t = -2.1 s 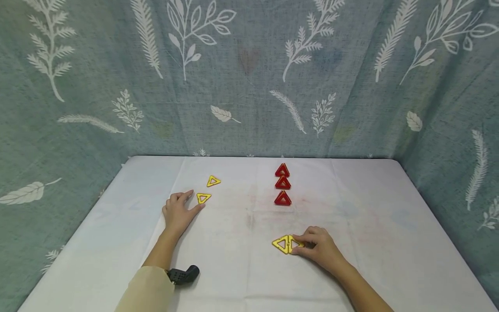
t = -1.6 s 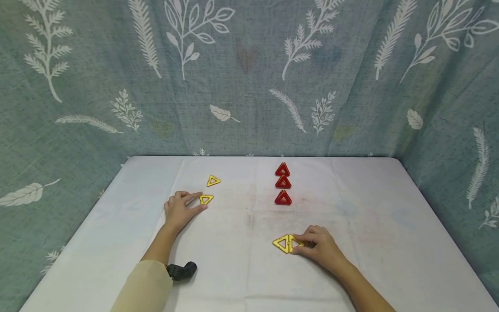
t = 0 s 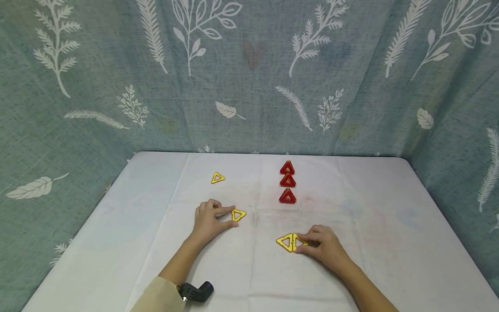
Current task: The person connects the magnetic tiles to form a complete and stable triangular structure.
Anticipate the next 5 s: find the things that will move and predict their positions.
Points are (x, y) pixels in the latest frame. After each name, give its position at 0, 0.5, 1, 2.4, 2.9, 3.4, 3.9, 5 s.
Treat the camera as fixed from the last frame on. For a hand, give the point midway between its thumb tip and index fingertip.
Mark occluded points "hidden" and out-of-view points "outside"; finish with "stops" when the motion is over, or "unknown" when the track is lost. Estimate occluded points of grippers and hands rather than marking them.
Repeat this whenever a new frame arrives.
yellow and red triangular magnetic tile: (238, 215) (254, 220) (272, 226) (282, 230) stops
left hand: (226, 214) (243, 220) (261, 226) (268, 225) (246, 212) (227, 202) (209, 194) (209, 174)

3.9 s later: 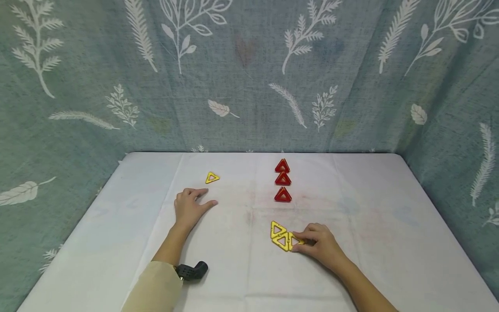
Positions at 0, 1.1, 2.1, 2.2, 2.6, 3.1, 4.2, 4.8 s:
yellow and red triangular magnetic tile: (212, 178) (212, 178) (218, 190) (219, 193) (223, 204) (229, 218) (265, 246) (274, 248)
left hand: (203, 194) (203, 174) (208, 187) (209, 190) (214, 201) (221, 215) (257, 241) (268, 243)

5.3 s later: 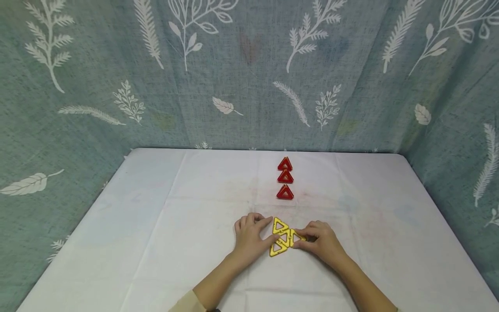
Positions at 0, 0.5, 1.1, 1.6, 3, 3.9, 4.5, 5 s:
yellow and red triangular magnetic tile: (279, 225) (278, 226) (279, 226) (278, 228) (277, 231) (274, 240) stops
yellow and red triangular magnetic tile: (277, 248) (277, 248) (273, 248) (271, 248) (281, 249) (287, 251) (289, 240) (290, 239)
yellow and red triangular magnetic tile: (297, 238) (296, 237) (293, 237) (286, 236) (286, 232) (283, 237) hidden hidden
left hand: (266, 226) (268, 226) (267, 232) (266, 231) (267, 225) (267, 241) (267, 238) (269, 237)
right hand: (284, 238) (285, 238) (286, 241) (277, 238) (276, 238) (277, 248) (283, 243) (284, 242)

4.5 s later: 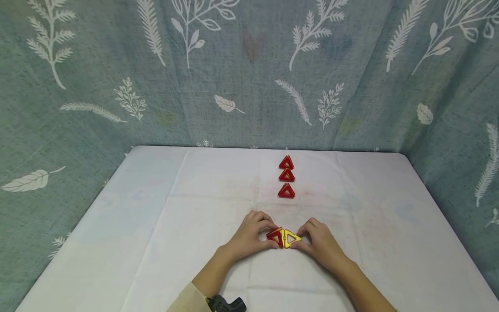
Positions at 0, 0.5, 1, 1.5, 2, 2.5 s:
yellow and red triangular magnetic tile: (276, 237) (277, 236) (280, 238) (283, 238) (285, 237) (284, 220)
left hand: (269, 237) (271, 235) (275, 237) (272, 236) (272, 237) (270, 223)
right hand: (285, 241) (285, 240) (280, 238) (280, 239) (279, 237) (280, 224)

